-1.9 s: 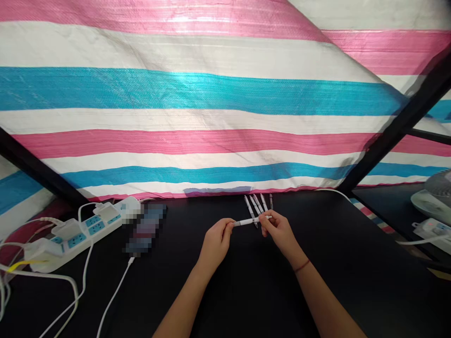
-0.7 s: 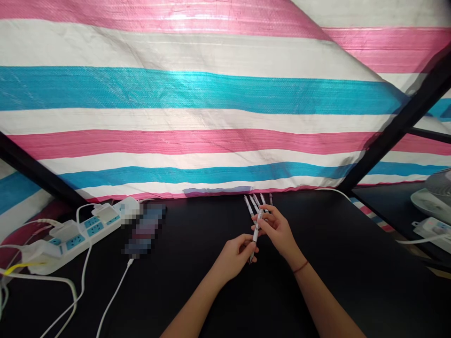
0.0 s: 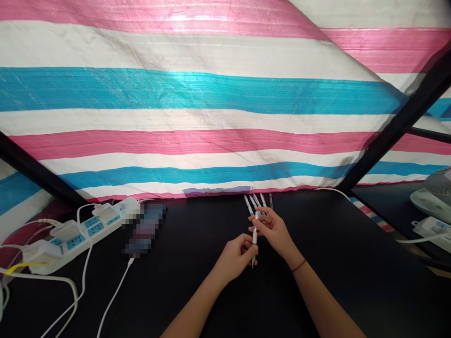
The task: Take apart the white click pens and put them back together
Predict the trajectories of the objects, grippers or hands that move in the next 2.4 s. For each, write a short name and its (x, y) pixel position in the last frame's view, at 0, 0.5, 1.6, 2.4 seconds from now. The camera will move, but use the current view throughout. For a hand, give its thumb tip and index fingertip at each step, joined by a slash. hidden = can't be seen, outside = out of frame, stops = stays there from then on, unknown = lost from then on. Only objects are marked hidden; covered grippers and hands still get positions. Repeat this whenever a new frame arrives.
white click pen with grey grip: (254, 238) (255, 238) (256, 241) (264, 221)
left hand: (258, 246)/(257, 246) (259, 246)/(257, 246) (259, 249)/(257, 249) (255, 243)/(256, 232)
right hand: (255, 220)/(256, 210) (256, 218)/(256, 210) (257, 219)/(256, 213) (263, 212)/(264, 213)

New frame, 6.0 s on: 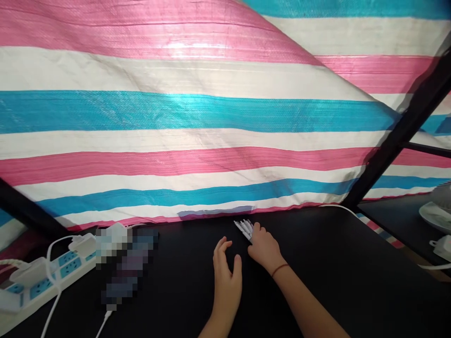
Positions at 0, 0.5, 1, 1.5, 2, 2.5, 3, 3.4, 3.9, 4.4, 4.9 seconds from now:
bunch of white click pens: (250, 235) (243, 258) (239, 269) (241, 270) (239, 268) (239, 265) (236, 267) stops
white click pen with grey grip: hidden hidden hidden (259, 291) (255, 283) (251, 272) (254, 274) (253, 274) (252, 274) (256, 280) (257, 281)
left hand: (235, 256)/(233, 244) (233, 250)/(220, 235) (232, 254)/(226, 237) (239, 258)/(238, 240) (237, 258)/(240, 241) (236, 258)/(240, 241) (240, 266)/(248, 244) (240, 267)/(247, 245) (240, 267)/(247, 245) (240, 263)/(245, 247) (243, 262)/(246, 247)
right hand: (256, 246)/(255, 229) (236, 251)/(235, 245) (238, 255)/(235, 238) (242, 261)/(236, 245) (241, 259)/(235, 245) (244, 255)/(236, 246) (250, 251)/(241, 252) (249, 252)/(240, 253) (249, 252)/(241, 254) (250, 252)/(242, 254) (253, 257)/(246, 256)

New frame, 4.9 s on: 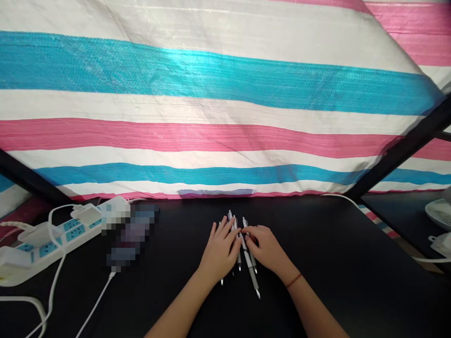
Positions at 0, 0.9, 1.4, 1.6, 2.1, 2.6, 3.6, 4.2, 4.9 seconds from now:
white click pen with grey grip: (250, 258) (255, 237) (246, 227) (247, 225) (247, 230) (247, 230) (246, 226) (247, 231) (248, 225)
left hand: (239, 241)/(243, 228) (240, 258)/(247, 236) (237, 237)/(240, 230) (236, 235)/(239, 231) (236, 235)/(239, 237) (235, 236)/(239, 236) (232, 233)/(234, 233) (236, 236)/(238, 237) (235, 234)/(238, 230)
right hand: (249, 237)/(242, 235) (257, 229)/(248, 225) (251, 225)/(252, 216) (260, 217)/(259, 225) (263, 223)/(260, 225) (263, 223)/(267, 235) (268, 220)/(266, 229) (264, 221)/(269, 235) (268, 217)/(266, 223)

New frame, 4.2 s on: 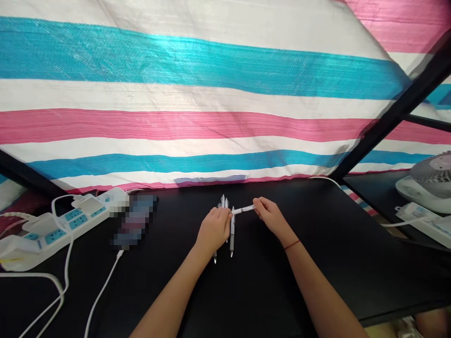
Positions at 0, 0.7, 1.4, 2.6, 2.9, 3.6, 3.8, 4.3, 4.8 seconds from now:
white click pen with grey grip: (240, 210) (241, 205) (239, 205) (238, 205) (238, 203) (247, 193) (247, 194) (241, 197) (238, 203)
left hand: (230, 215)/(232, 216) (229, 213)/(232, 210) (226, 212)/(229, 208) (221, 209)/(226, 205) (221, 207)/(222, 205) (207, 202)/(210, 200) (209, 202)/(209, 199) (213, 203)/(213, 201) (218, 205)/(219, 204)
right hand: (255, 200)/(260, 212) (257, 196)/(257, 202) (258, 197)/(257, 200) (256, 198)/(258, 209) (256, 199)/(255, 201) (266, 194)/(265, 194) (268, 192)/(266, 198) (265, 194)/(263, 195) (258, 197)/(257, 207)

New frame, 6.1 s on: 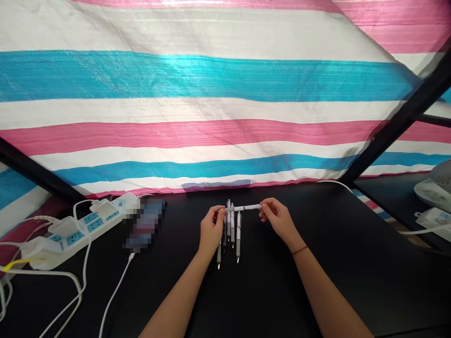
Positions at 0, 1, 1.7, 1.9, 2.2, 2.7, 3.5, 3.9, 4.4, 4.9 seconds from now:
white click pen with grey grip: (243, 207) (255, 222) (255, 230) (256, 230) (255, 229) (255, 230) (254, 226) (234, 208) (257, 203) (255, 202)
white click pen with grey grip: (238, 237) (238, 237) (238, 237) (238, 237) (238, 237) (238, 237) (238, 237) (238, 237) (238, 237) (245, 225)
left hand: (224, 211)/(225, 209) (257, 235)/(260, 228) (257, 238)/(260, 235) (257, 238)/(261, 235) (257, 238)/(261, 234) (258, 239)/(262, 235) (256, 234)/(258, 230) (241, 220)/(240, 217) (241, 234)/(235, 233) (241, 228)/(239, 231)
right hand: (262, 204)/(261, 206) (258, 210)/(259, 198) (257, 210)/(256, 202) (256, 211)/(256, 204) (257, 210)/(255, 202) (257, 210)/(256, 203) (261, 205)/(260, 194) (243, 230)/(240, 229) (260, 212)/(263, 220) (253, 209)/(252, 216)

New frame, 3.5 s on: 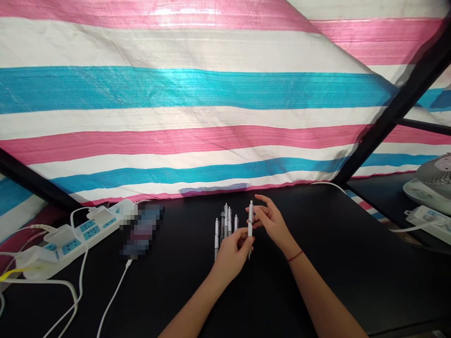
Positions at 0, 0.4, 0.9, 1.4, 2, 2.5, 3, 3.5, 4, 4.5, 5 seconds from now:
white click pen with grey grip: (250, 228) (230, 212) (253, 206) stops
white click pen with grey grip: (235, 233) (235, 233) (235, 233) (238, 226) (238, 221) (238, 217) stops
left hand: (252, 237)/(255, 232) (237, 223)/(237, 221) (238, 237)/(232, 237) (237, 232)/(236, 234) (234, 226)/(236, 224) (230, 223)/(231, 228) (229, 223)/(231, 226) (229, 222)/(231, 226) (230, 223)/(232, 222) (228, 221)/(227, 233) (227, 221)/(225, 233)
right hand: (256, 208)/(255, 197) (239, 233)/(236, 232) (256, 215)/(260, 223) (249, 212)/(248, 219) (254, 212)/(254, 219) (255, 209)/(255, 217) (256, 207)/(260, 219) (256, 207)/(257, 213) (259, 204)/(260, 214) (257, 207)/(256, 209) (258, 206)/(258, 211)

